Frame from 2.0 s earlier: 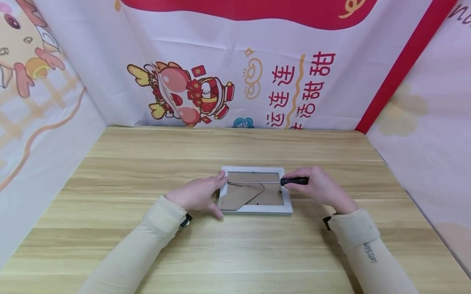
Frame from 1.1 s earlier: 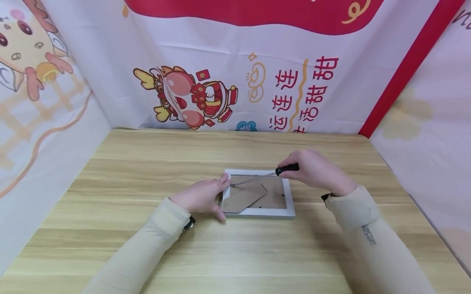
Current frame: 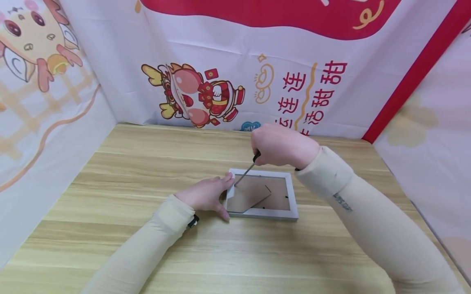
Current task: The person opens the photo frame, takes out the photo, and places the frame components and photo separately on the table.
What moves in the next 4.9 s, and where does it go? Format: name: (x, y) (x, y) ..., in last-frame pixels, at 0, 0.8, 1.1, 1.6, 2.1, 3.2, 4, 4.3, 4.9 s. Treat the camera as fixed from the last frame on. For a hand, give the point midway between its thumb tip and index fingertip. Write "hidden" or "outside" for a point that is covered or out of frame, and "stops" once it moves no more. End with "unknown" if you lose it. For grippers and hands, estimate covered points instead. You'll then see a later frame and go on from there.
black and yellow screwdriver: (252, 166) (239, 164) (237, 165) (250, 163) (247, 161) (237, 162) (260, 147) (273, 136) (301, 150)
right hand: (254, 164) (236, 156) (232, 156) (253, 160) (249, 157) (232, 153) (263, 144) (278, 135) (309, 154)

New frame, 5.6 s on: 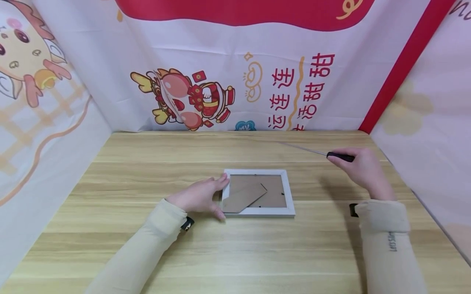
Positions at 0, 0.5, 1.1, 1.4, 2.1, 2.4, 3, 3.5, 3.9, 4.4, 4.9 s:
black and yellow screwdriver: (319, 153) (336, 154) (348, 158) (356, 161) (349, 175) stops
right hand: (325, 156) (339, 157) (351, 162) (359, 164) (352, 184) (353, 186) (354, 182) (340, 164) (312, 167) (287, 178) (282, 179)

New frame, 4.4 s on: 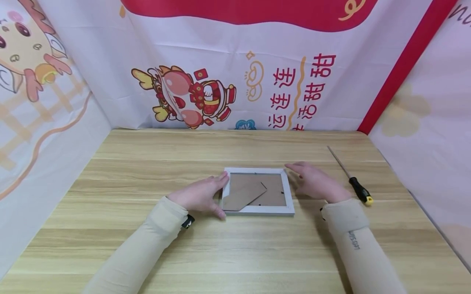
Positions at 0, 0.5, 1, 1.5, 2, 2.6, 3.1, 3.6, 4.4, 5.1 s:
left hand: (225, 195) (227, 198) (225, 205) (221, 203) (217, 186) (228, 171) (231, 168) (232, 165) (231, 163) (232, 196)
right hand: (287, 177) (282, 178) (281, 178) (279, 194) (276, 196) (275, 212) (272, 220) (269, 215) (290, 189) (335, 173)

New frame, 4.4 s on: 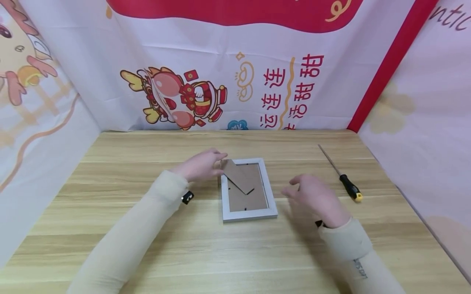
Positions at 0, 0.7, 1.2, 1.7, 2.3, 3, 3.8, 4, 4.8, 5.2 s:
black and yellow screwdriver: (341, 175) (341, 175) (338, 173) (339, 174) (341, 160) (296, 172) (272, 182) stops
left hand: (223, 164) (224, 197) stops
right hand: (282, 188) (326, 171) (338, 177) (341, 181) (345, 167) (303, 175) (283, 187) stops

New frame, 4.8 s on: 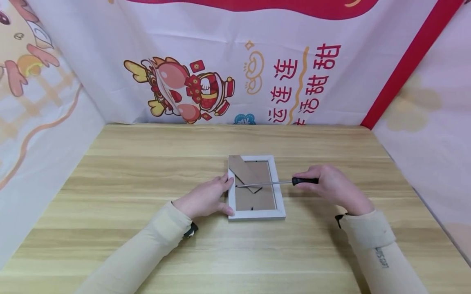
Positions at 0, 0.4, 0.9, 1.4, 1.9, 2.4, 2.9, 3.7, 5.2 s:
black and yellow screwdriver: (284, 182) (283, 183) (283, 182) (282, 181) (280, 177) (270, 167) (262, 164) (285, 176) (260, 166)
right hand: (291, 183) (291, 183) (290, 183) (288, 181) (287, 175) (277, 167) (270, 165) (292, 176) (262, 160)

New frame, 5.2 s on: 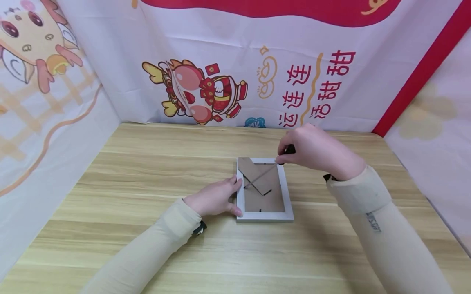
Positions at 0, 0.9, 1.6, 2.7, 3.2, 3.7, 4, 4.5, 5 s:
black and yellow screwdriver: (272, 167) (253, 166) (247, 165) (257, 159) (248, 161) (253, 160) (255, 157) (249, 159) (259, 158)
right hand: (275, 162) (249, 159) (238, 158) (254, 152) (241, 154) (247, 153) (250, 151) (244, 153) (257, 152)

